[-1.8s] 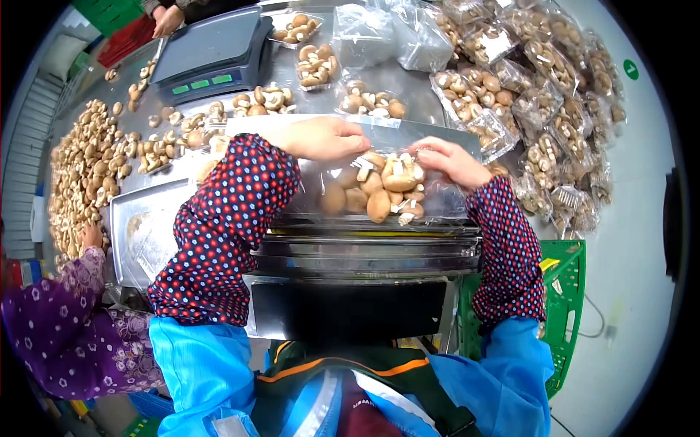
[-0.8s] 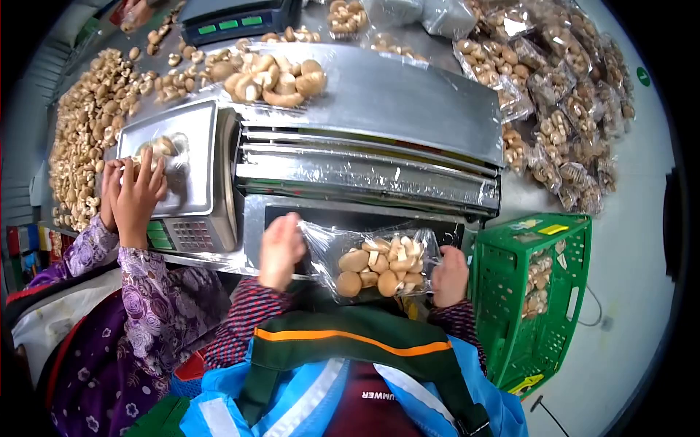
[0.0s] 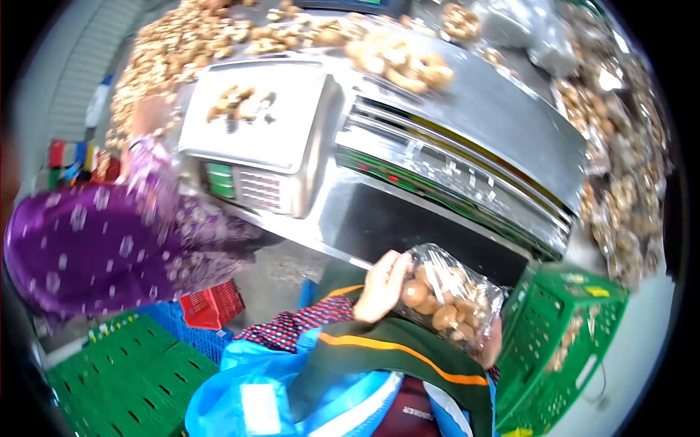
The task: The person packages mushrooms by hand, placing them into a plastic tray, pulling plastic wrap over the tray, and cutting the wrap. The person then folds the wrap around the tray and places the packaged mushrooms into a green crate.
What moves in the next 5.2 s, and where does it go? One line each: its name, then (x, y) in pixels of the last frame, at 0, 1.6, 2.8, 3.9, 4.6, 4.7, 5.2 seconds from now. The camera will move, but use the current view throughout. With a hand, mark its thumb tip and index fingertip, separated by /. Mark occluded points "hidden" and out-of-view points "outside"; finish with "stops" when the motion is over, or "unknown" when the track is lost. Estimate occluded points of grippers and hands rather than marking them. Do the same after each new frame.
clear tray of mushrooms: (399, 61) (537, 114) (540, 113) (519, 284) (412, 303) (402, 307) (409, 316)
clear plastic wrap: (448, 290) (530, 193) (524, 216) (518, 265) (404, 298) (393, 302) (413, 314)
left hand: (404, 261)/(400, 264) (511, 122)/(505, 80) (331, 132)/(344, 157) (523, 246)/(529, 193) (320, 246)/(331, 257) (332, 259)/(341, 269) (222, 142)/(227, 140)
right hand: (484, 320)/(478, 310) (619, 145)/(616, 125) (602, 312)/(599, 321) (593, 279)/(571, 249) (490, 318)/(480, 327) (465, 319)/(456, 323) (477, 301)/(473, 286)

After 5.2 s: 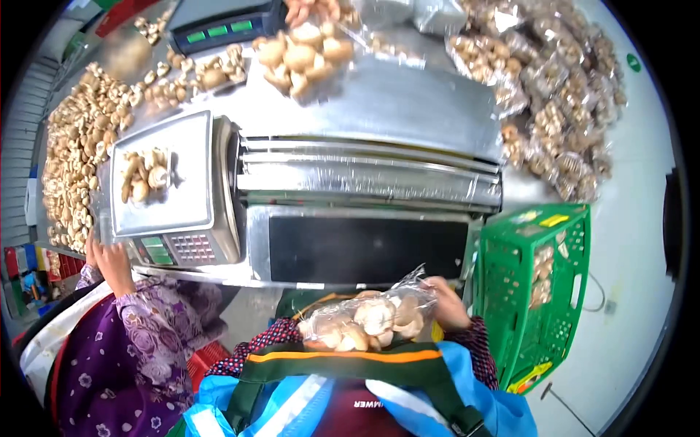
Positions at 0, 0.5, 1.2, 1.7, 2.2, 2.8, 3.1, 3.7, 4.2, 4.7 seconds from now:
clear tray of mushrooms: (304, 57) (307, 53) (403, 109) (397, 103) (397, 103) (419, 128) (413, 269) (363, 306) (383, 319) hidden
clear tray of mushrooms: (145, 175) (145, 175) (145, 175) (145, 175) (145, 175) (145, 175) (145, 175) (145, 175) (145, 175) (272, 79)
clear plastic wrap: (370, 317) (405, 171) (405, 171) (397, 189) (404, 85) (419, 126) (415, 256) (358, 303) (385, 315) (392, 182)
left hand: (143, 224)/(148, 220) (336, 74)/(306, 15) (412, 136)/(400, 60) (294, 197)/(279, 227) (406, 10)/(396, 16) (420, 83)/(402, 95) (388, 269)/(372, 250) (269, 282)/(281, 296) (360, 286)/(372, 271) (231, 60)/(238, 53)

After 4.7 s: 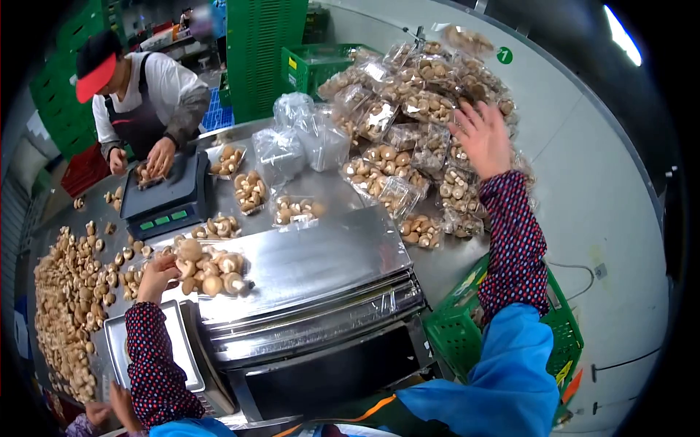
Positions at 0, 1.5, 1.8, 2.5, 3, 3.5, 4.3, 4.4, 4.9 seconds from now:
clear tray of mushrooms: (212, 271) (305, 262) (304, 274) (337, 372) (349, 417) (369, 418) hidden hidden hidden
clear tray of mushrooms: (153, 173) (153, 173) (153, 173) (153, 173) (153, 173) (153, 173) (314, 272) (315, 268) (307, 268)
clear plastic wrap: (323, 326) (304, 249) (305, 273) (333, 369) (345, 416) (371, 413) (336, 321) (336, 321) (318, 338)
left hand: (179, 268)/(181, 259) (252, 212)/(256, 214) (268, 253)/(278, 256) (279, 385)/(286, 385) (278, 422)/(288, 426) (337, 399)/(345, 388) (308, 302)/(314, 246) (308, 306)/(305, 253) (257, 348)/(252, 358)
right hand: (485, 111)/(467, 108) (333, 201)/(328, 202) (331, 236)/(322, 241) (380, 351)/(372, 354) (410, 385)/(408, 394) (380, 390)/(373, 391) (363, 230)/(357, 225) (367, 251)/(367, 247) (395, 310)/(402, 317)

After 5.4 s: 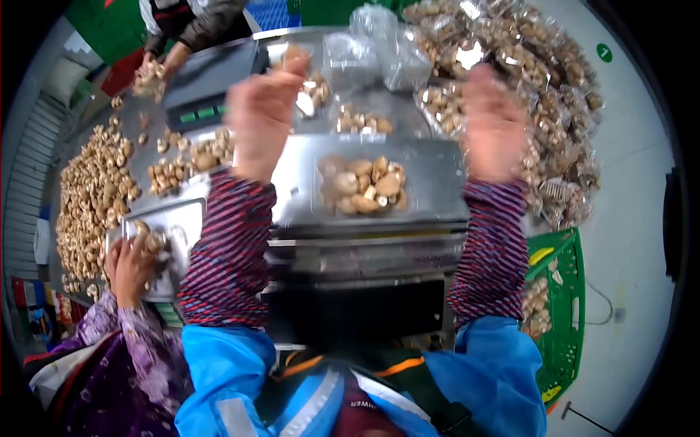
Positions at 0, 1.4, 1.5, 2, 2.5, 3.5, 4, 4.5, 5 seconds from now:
clear tray of mushrooms: (364, 185) (354, 337) (353, 356) (357, 366) hidden hidden hidden hidden hidden
clear tray of mushrooms: hidden hidden hidden (359, 186) (359, 186) (359, 186) (359, 186) (359, 186) (362, 212)
clear plastic wrap: (372, 164) (352, 336) (349, 355) (357, 364) (345, 253) (345, 253) (354, 269) (360, 165) (362, 212)
left hand: (264, 91)/(288, 82) (268, 317)/(271, 329) (273, 340)/(276, 351) (343, 343)/(351, 335) (207, 147)/(200, 133) (289, 246)/(271, 228) (263, 283)/(265, 289) (292, 97)/(306, 106) (315, 198)/(324, 203)
right hand: (494, 110)/(480, 90) (440, 320)/(435, 330) (432, 337)/(426, 342) (392, 344)/(378, 339) (429, 55)/(407, 61) (439, 224)/(451, 219) (465, 273)/(471, 282) (411, 115)/(406, 116) (414, 179)/(398, 190)

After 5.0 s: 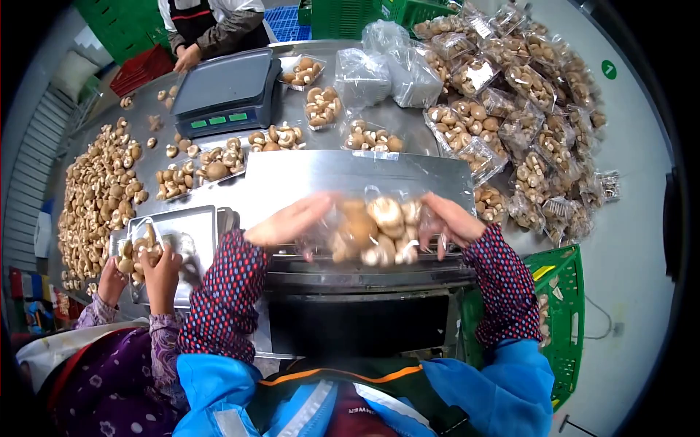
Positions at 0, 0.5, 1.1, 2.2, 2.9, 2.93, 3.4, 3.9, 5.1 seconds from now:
clear tray of mushrooms: (374, 229) (369, 344) (348, 357) (624, 73) hidden hidden hidden hidden hidden
clear tray of mushrooms: (142, 251) (142, 251) (142, 251) (321, 187) (369, 206) (369, 206) (369, 206) (370, 209) (353, 368)
clear plastic wrap: (374, 229) (364, 339) (341, 353) (389, 266) (369, 272) (372, 270) (381, 268) (371, 209) (354, 366)
left hand: (333, 216)/(340, 220) (298, 336)/(303, 325) (275, 338)/(284, 341) (288, 209)/(270, 177) (306, 272)/(289, 271) (308, 269)/(293, 269) (187, 244)/(200, 257) (334, 191)/(346, 175) (267, 351)/(272, 358)
right hand: (427, 199)/(410, 209) (419, 326)/(408, 333) (410, 360)/(406, 368) (626, 152)/(603, 130) (438, 266)/(450, 268) (437, 265)/(447, 268) (556, 242)/(557, 263) (404, 180)/(390, 180) (438, 358)/(434, 363)

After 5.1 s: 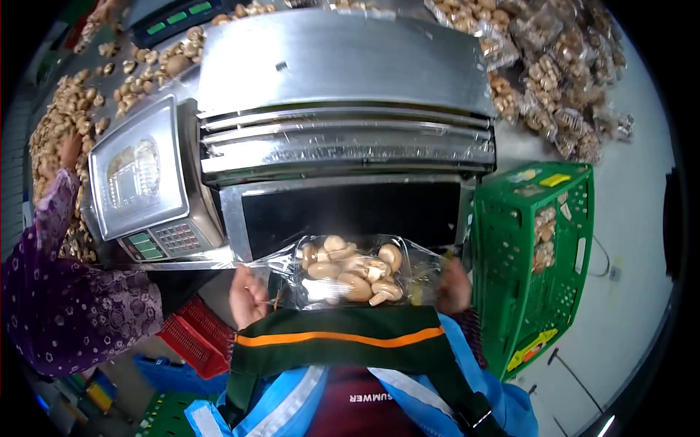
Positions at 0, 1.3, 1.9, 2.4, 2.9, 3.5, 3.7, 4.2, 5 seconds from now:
clear tray of mushrooms: hidden (245, 24) (238, 12) (348, 36) (371, 55) (371, 55) (375, 69) (388, 146) (349, 275)
clear plastic wrap: (350, 270) (342, 155) (342, 155) (342, 155) (365, 139) (374, 32) (376, 71) (380, 142) (350, 272)
left hand: (245, 260)/(252, 267) (211, 53)/(213, 54) (208, 35)/(201, 37) (282, 54)/(276, 46) (293, 128)/(270, 138) outside (349, 2)/(354, 12) (299, 155)/(335, 103) (168, 185)/(166, 173)
right hand: (449, 260)/(444, 267) (289, 17)/(289, 18) outside (406, 51)/(409, 48) (444, 131)/(455, 140) outside (402, 22)/(387, 23) (473, 118)/(436, 109) (426, 263)/(424, 269)

